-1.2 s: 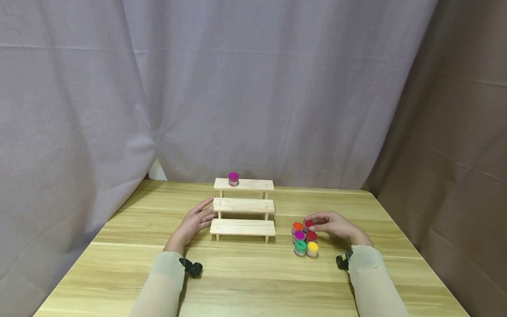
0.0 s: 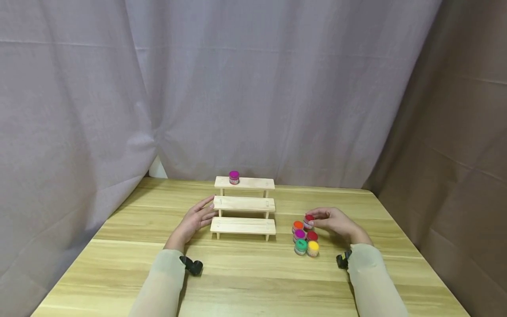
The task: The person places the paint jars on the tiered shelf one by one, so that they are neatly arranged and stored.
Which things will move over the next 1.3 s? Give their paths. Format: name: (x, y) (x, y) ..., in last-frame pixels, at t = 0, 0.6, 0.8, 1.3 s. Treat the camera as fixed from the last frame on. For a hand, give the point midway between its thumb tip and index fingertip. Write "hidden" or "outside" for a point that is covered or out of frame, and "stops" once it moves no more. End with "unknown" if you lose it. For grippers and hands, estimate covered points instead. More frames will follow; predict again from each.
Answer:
red-lidded paint jar: (309, 221) (307, 217) (307, 215) (300, 206)
right hand: (316, 218) (314, 214) (314, 212) (308, 203)

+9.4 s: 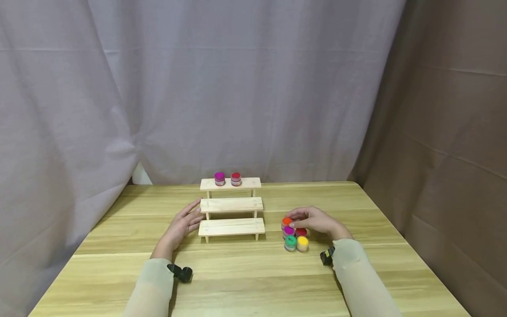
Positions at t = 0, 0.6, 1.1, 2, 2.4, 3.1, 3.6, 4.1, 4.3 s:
orange-lidded paint jar: (287, 223) (287, 223) (287, 222) (287, 223) (288, 221) (289, 214) (285, 204) (278, 196) (274, 190)
right hand: (296, 220) (296, 219) (295, 219) (295, 220) (295, 219) (297, 210) (293, 201) (286, 192) (282, 188)

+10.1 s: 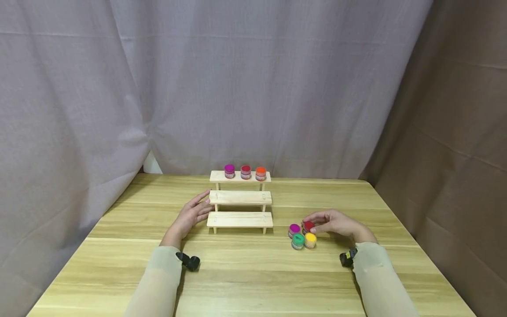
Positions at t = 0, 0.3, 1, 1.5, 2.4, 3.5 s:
red-lidded paint jar: (308, 227) (308, 228) (308, 225) (307, 218) (297, 208) (259, 192)
right hand: (316, 225) (316, 225) (315, 222) (315, 216) (305, 205) (268, 188)

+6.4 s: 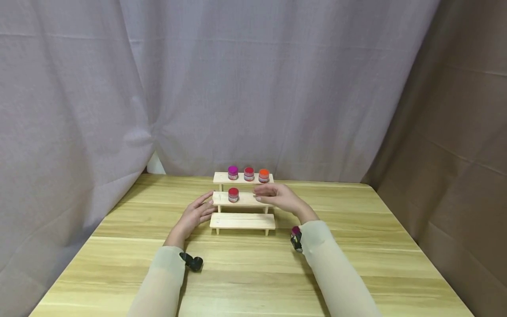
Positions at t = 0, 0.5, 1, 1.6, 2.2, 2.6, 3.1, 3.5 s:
right hand: (264, 193) (273, 197) (283, 200) (302, 212) (306, 225) stops

